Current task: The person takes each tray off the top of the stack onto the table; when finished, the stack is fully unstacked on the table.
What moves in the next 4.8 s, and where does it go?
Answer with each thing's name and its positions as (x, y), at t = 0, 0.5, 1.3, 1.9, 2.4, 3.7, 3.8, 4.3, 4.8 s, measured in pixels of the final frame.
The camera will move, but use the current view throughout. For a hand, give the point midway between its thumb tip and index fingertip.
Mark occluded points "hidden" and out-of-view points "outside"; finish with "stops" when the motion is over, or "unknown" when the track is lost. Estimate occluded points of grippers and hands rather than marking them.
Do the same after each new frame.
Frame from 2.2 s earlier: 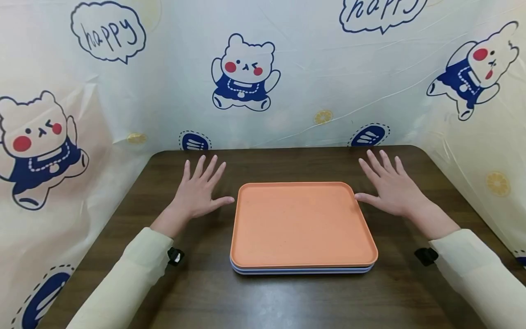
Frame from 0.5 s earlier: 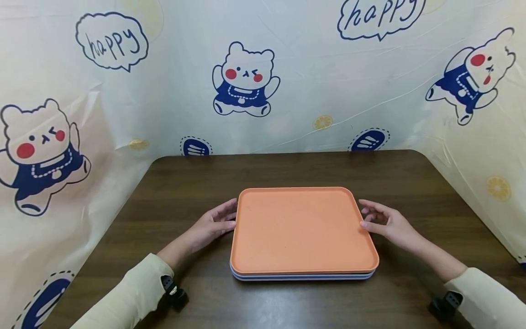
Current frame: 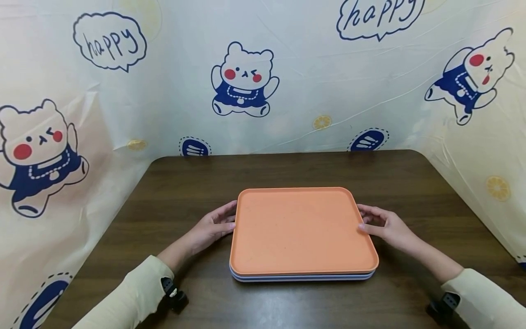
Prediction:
orange tray: (302, 229) (302, 229) (307, 225) (311, 223) (315, 206) (302, 161) (302, 162) (300, 166) (300, 168)
right hand: (351, 217) (349, 216) (354, 205) (355, 198) (358, 187) (341, 148) (340, 150) (336, 154) (333, 158)

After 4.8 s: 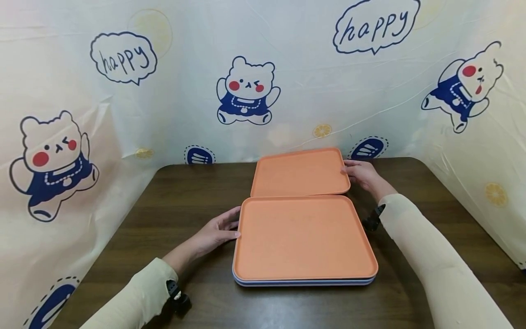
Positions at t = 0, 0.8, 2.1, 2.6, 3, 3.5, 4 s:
right hand: (333, 165) (332, 179) (348, 191) (356, 202) (357, 217) (353, 226) (352, 230)

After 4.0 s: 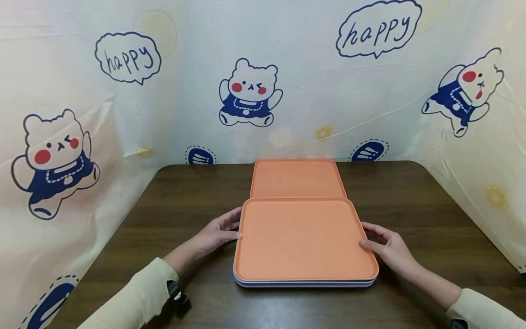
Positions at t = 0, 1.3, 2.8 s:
right hand: (353, 232) (357, 217) unknown

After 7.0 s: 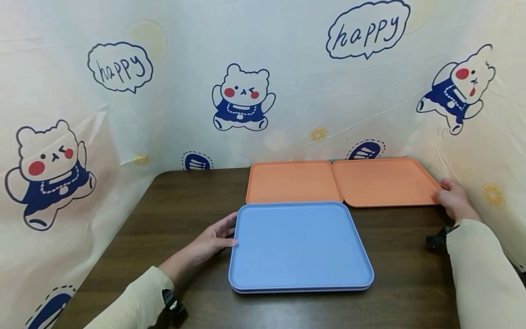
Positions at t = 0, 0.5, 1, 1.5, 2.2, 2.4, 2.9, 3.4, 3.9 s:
right hand: (433, 187) (434, 182) (415, 179) (384, 189) (346, 218) (343, 223) (342, 228) (344, 230) (345, 226)

